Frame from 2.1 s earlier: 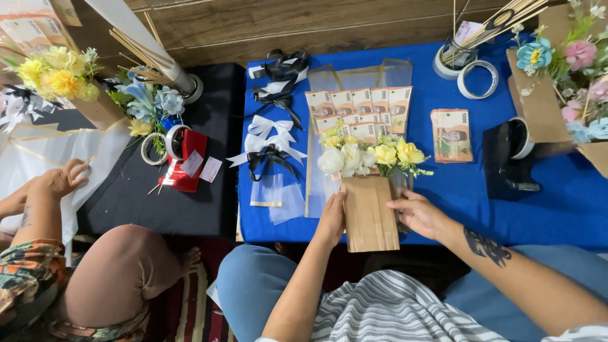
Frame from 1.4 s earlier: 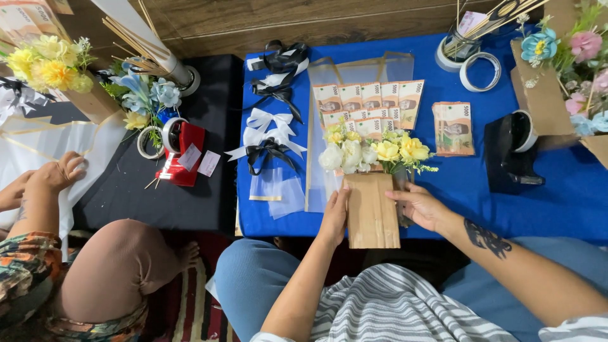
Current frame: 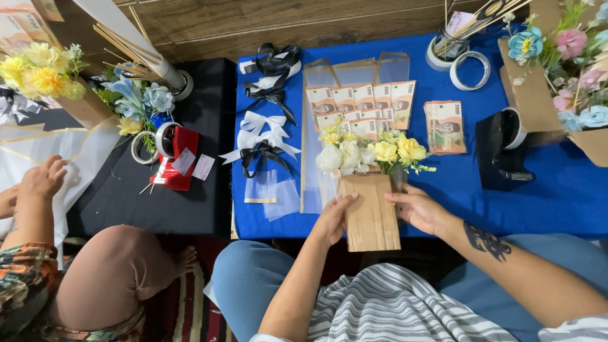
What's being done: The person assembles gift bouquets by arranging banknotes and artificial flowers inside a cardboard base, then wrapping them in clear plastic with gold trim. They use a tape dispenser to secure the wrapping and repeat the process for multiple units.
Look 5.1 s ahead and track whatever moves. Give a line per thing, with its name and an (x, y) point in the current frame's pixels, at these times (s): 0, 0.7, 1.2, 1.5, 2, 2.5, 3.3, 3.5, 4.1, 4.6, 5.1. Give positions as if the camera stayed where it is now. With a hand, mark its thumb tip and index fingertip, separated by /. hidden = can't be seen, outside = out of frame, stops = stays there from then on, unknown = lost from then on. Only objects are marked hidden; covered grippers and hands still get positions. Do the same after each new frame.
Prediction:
banknote and flower bouquet in cardboard base: (368, 160) (366, 157) (364, 159) (364, 159) (367, 156) (362, 158) (438, 82) (457, 30) (454, 25) stops
translucent gold-trimmed wrapping sheet: (361, 139) (358, 135) (357, 138) (357, 138) (360, 133) (354, 136) stops
left hand: (359, 191)/(358, 193) (365, 190)/(356, 184) (358, 190)/(352, 188) (358, 188)/(352, 186) (360, 190)/(351, 183) (356, 189)/(349, 186) (339, 201)/(337, 194) (339, 200)/(319, 184) (373, 209)/(356, 182) (361, 199)/(358, 182) (345, 185)/(344, 182)
right hand: (384, 195)/(383, 184) (384, 193)/(384, 178) (381, 193)/(381, 179) (381, 193)/(381, 179) (382, 194)/(386, 176) (380, 198)/(399, 176) (431, 127)/(433, 106) (448, 70)/(468, 47) (450, 63)/(459, 35) (456, 69)/(469, 61) (368, 133)/(361, 132)

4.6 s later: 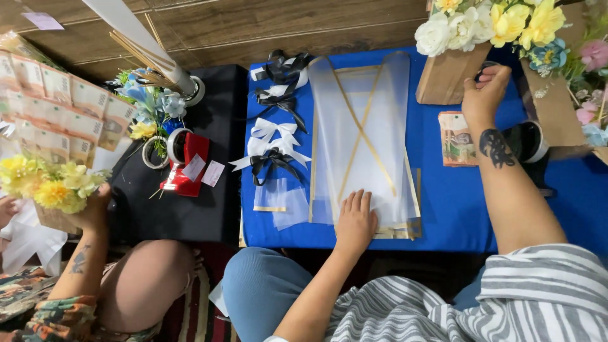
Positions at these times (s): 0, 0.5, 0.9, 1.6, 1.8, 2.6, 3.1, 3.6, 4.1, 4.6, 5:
left hand: (371, 211)/(368, 193) (355, 196)/(354, 193) (345, 191)/(346, 192) (340, 188)/(342, 190) (339, 188)/(342, 189) (331, 190)/(335, 190) (339, 194)/(341, 197) (341, 202)/(336, 203) (341, 213)/(349, 200) (353, 217)/(354, 201) (357, 214)/(366, 189)
right hand: (472, 80)/(486, 72) (379, 143)/(372, 141) (378, 143)/(367, 139) (377, 146)/(361, 134) (376, 148)/(360, 133) (378, 145)/(360, 133) (376, 143)/(358, 133) (370, 203)/(367, 180) (393, 216)/(395, 218) (402, 228)/(400, 221) (397, 221)/(398, 216)

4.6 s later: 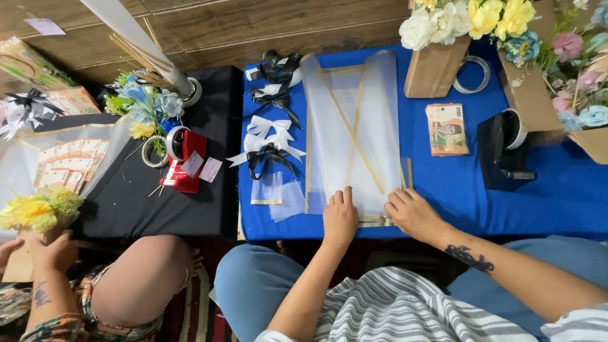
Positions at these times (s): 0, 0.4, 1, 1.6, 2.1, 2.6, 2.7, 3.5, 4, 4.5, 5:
left hand: (347, 207)/(348, 191) (351, 203)/(359, 179) (349, 210)/(347, 178) (372, 201)/(376, 176) (376, 199)/(381, 174) (366, 202)/(367, 178) (363, 207)/(364, 182) (369, 208)/(369, 182) (376, 202)/(377, 176) (376, 198)/(374, 174) (369, 204)/(357, 176)
right hand: (395, 216)/(393, 209) (390, 209)/(390, 204) (399, 203)/(390, 195) (392, 211)/(382, 204) (388, 189)/(379, 182) (365, 201)/(362, 182) (362, 208)/(358, 186) (375, 206)/(375, 182) (380, 194)/(383, 189) (377, 183)/(376, 183) (371, 173)/(375, 176)

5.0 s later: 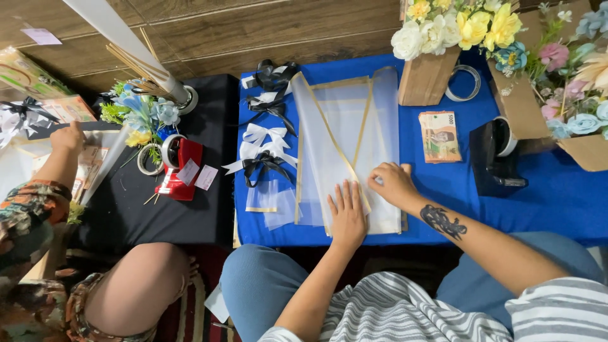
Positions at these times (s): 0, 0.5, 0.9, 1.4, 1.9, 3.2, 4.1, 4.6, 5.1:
translucent gold-trimmed wrapping sheet: (351, 152) (351, 154) (352, 154) (352, 154) (352, 153) (356, 152) (360, 176) stops
left hand: (366, 212)/(354, 184) (364, 206)/(352, 184) (364, 205)/(353, 183) (365, 206)/(354, 184) (361, 208)/(354, 184) (388, 206)/(369, 184) (344, 224)/(328, 195) (362, 222)/(344, 198) (374, 255)/(358, 207)
right hand: (368, 181)/(371, 184) (344, 141)/(339, 134) (342, 142)/(342, 141) (340, 144)/(340, 143) (335, 124)/(334, 123) (374, 189)/(390, 173) (388, 212)/(389, 201) (381, 219)/(385, 196) (383, 214)/(387, 195)

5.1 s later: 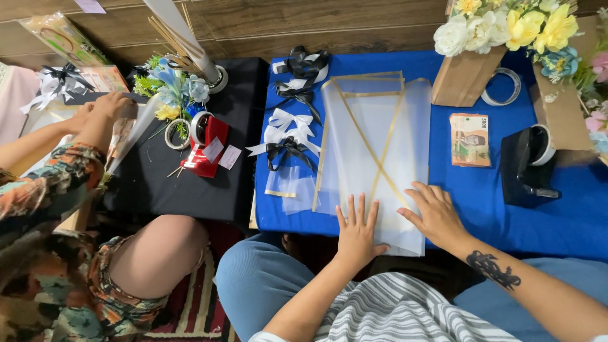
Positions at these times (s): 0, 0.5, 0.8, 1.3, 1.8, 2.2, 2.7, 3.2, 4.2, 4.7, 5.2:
left hand: (387, 251)/(376, 201) (382, 251)/(370, 202) (377, 251)/(369, 205) (382, 245)/(361, 199) (378, 247)/(342, 194) (367, 210)/(333, 181) (368, 213)/(359, 184) (372, 211)/(364, 189) (377, 210)/(364, 189) (375, 206)/(359, 186) (375, 211)/(361, 192)
right hand: (400, 211)/(406, 193) (393, 202)/(392, 198) (388, 199)/(385, 199) (395, 200)/(384, 204) (394, 203)/(385, 206) (391, 211)/(383, 213) (382, 220)/(375, 214) (390, 218)/(393, 196) stops

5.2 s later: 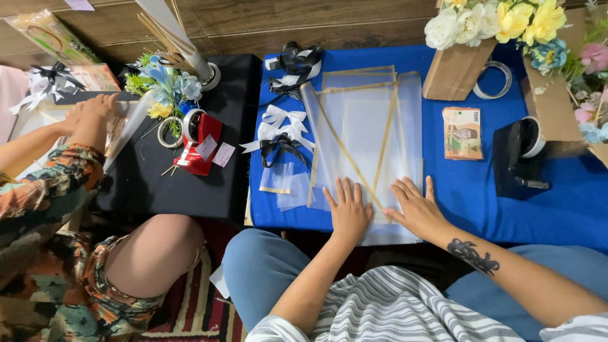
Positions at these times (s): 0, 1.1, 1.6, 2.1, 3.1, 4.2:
left hand: (371, 206)/(356, 186) (380, 214)/(360, 184) stops
right hand: (383, 210)/(392, 189) (386, 209)/(392, 188) (392, 190)/(391, 185) (381, 179)/(381, 175) (373, 187)/(374, 186) (385, 184)/(374, 175)

